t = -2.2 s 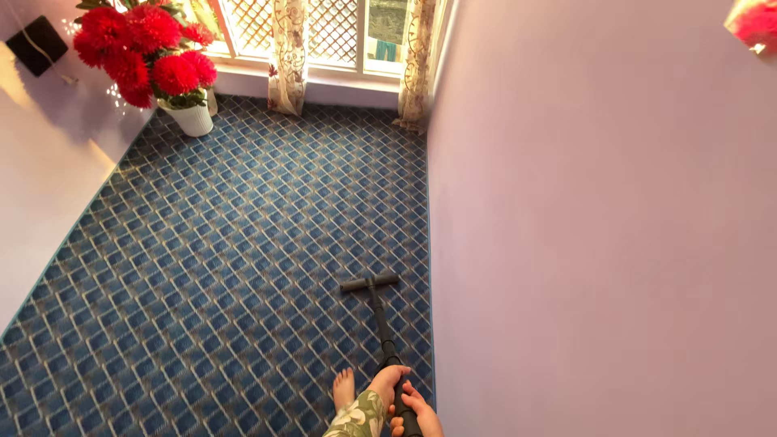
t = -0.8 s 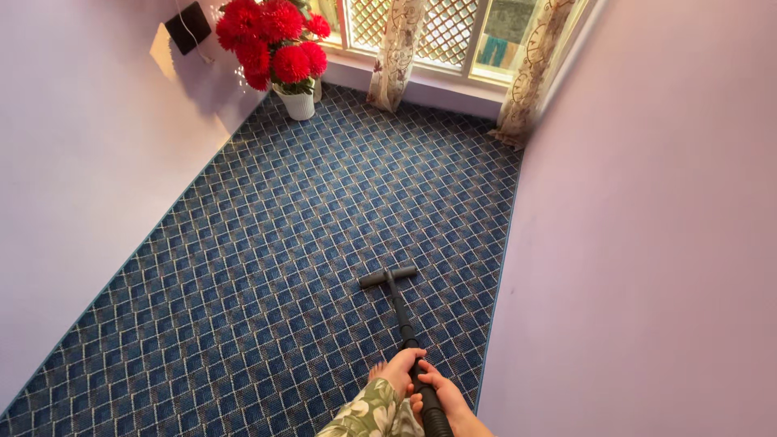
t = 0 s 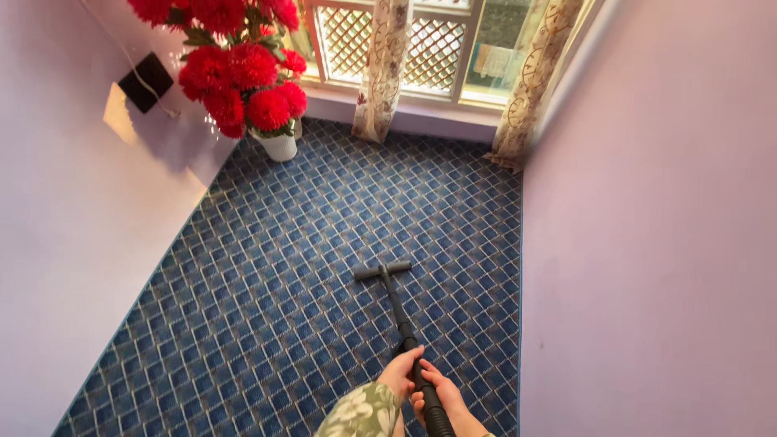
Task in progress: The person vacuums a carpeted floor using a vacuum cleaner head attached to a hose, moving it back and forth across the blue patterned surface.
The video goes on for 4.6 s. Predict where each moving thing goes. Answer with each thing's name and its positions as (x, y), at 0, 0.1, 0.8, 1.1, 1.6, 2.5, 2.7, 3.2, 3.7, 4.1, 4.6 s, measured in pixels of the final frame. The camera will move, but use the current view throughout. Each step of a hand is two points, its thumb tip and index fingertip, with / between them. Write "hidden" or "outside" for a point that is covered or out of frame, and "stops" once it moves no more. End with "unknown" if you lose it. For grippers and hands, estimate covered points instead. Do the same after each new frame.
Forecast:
black vacuum wand with floor head and hose: (406, 329) (407, 319) (437, 353) (448, 379) (454, 345) (448, 342) (450, 369) (453, 358) (471, 291) (473, 285) (472, 323)
left hand: (421, 345)/(422, 359) (422, 335)/(422, 352) (458, 371)/(456, 380) (473, 404)/(469, 414) (479, 372)/(476, 384) (474, 363)/(472, 378) (479, 395)/(474, 408) (482, 389)/(479, 401) (488, 330)/(484, 340) (481, 326)/(478, 336) (485, 359)/(482, 370)
right hand: (425, 371)/(421, 361) (426, 358)/(421, 348) (461, 391)/(458, 384) (469, 420)/(466, 411) (474, 398)/(472, 387) (471, 388)/(468, 381) (473, 417)/(469, 409) (476, 410)/(472, 401) (494, 336)/(490, 328) (494, 323)/(490, 317) (499, 366)/(494, 362)

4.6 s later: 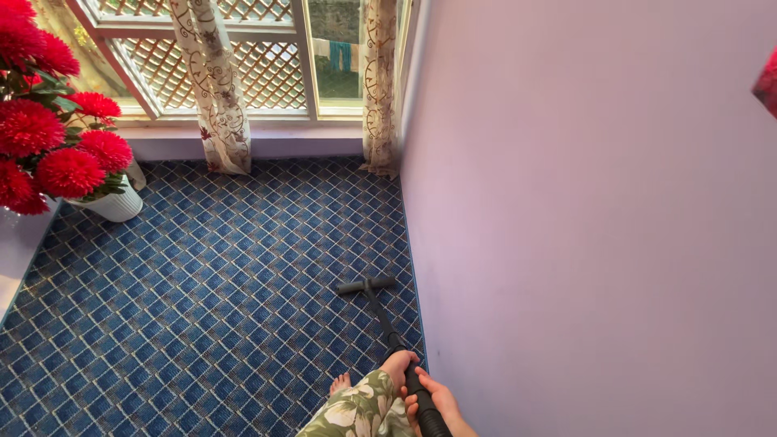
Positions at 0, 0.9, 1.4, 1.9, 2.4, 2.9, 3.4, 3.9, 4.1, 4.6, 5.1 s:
black vacuum wand with floor head and hose: (390, 334) (393, 281) (389, 211) (360, 253) (335, 283) (323, 221) (309, 195) (291, 234) (285, 251) (262, 245) (243, 224)
left hand: (412, 363)/(412, 376) (421, 299)/(417, 305) (405, 242)/(401, 249) (383, 266)/(384, 274) (365, 292)/(365, 301) (351, 233)/(350, 239) (333, 206)/(333, 212) (317, 239)/(320, 246) (311, 256)/(312, 265) (293, 248)/(296, 254) (271, 229)/(272, 236)
right hand: (422, 372)/(417, 369) (419, 317)/(416, 312) (408, 236)/(406, 234) (383, 279)/(379, 276) (363, 309)/(360, 305) (349, 237)/(346, 235) (329, 204)/(326, 203) (316, 245)/(314, 244) (310, 260)/(307, 259) (291, 250)/(287, 250) (266, 232)/(264, 232)

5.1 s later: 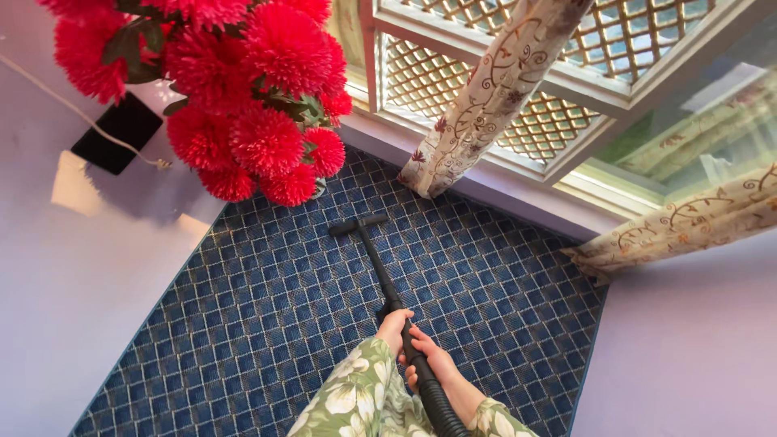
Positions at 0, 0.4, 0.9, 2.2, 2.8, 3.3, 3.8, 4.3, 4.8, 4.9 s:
black vacuum wand with floor head and hose: (390, 291) (394, 286) (359, 370) (268, 389) outside outside (208, 436) outside outside outside
left hand: (416, 307)/(413, 316) (417, 300)/(413, 307) (383, 372)/(386, 382) (303, 388)/(305, 398) outside outside (256, 429)/outside outside outside outside
right hand: (415, 341)/(411, 328) (418, 335)/(413, 324) (388, 429)/(380, 408) outside/(286, 430) outside outside outside outside outside outside

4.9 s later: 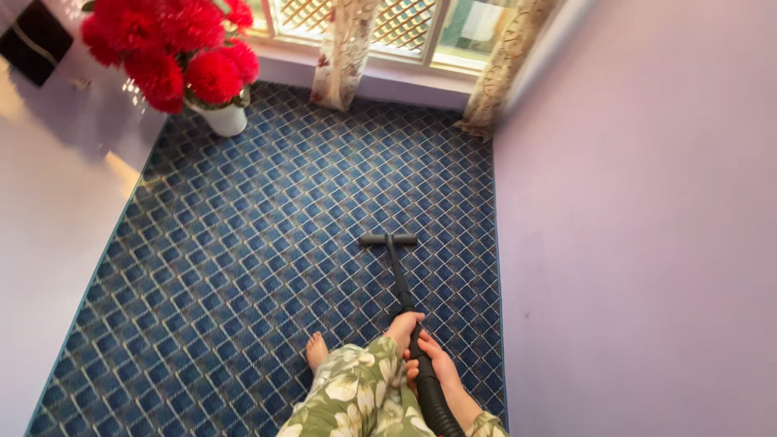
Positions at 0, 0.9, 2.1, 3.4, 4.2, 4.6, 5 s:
black vacuum wand with floor head and hose: (406, 300) (419, 249) (448, 290) (456, 318) (477, 264) (484, 240) (479, 293)
left hand: (425, 314)/(423, 326) (440, 264)/(437, 276) (468, 318)/(461, 323) (481, 340)/(476, 346) (498, 291)/(494, 298) (502, 266)/(500, 272) (494, 317)/(491, 325)
right hand: (422, 340)/(419, 332) (440, 289)/(434, 283) (474, 344)/(470, 333) (488, 368)/(485, 359) (507, 313)/(502, 305) (523, 278)/(515, 273) (510, 345)/(505, 336)

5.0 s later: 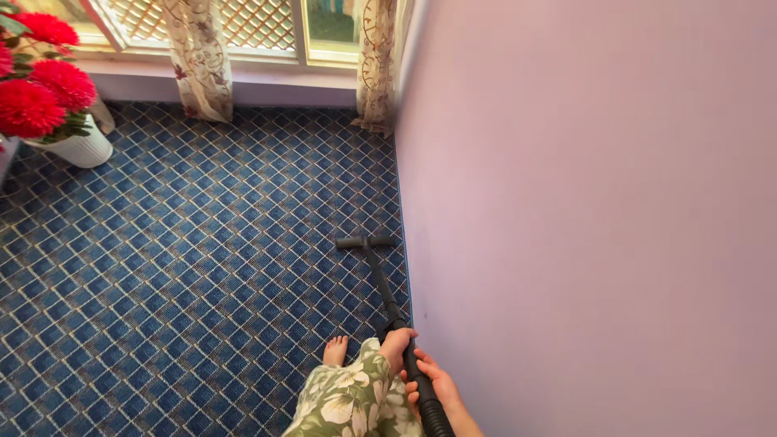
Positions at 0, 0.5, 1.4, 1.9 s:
black vacuum wand with floor head and hose: (391, 308) (348, 375) (326, 269) (292, 326)
left hand: (412, 329)/(411, 337) (378, 381)/(377, 389) (353, 284)/(351, 291) (324, 327)/(327, 334)
right hand: (420, 361)/(416, 352) outside/(377, 426) (351, 311)/(348, 302) (327, 368)/(323, 356)

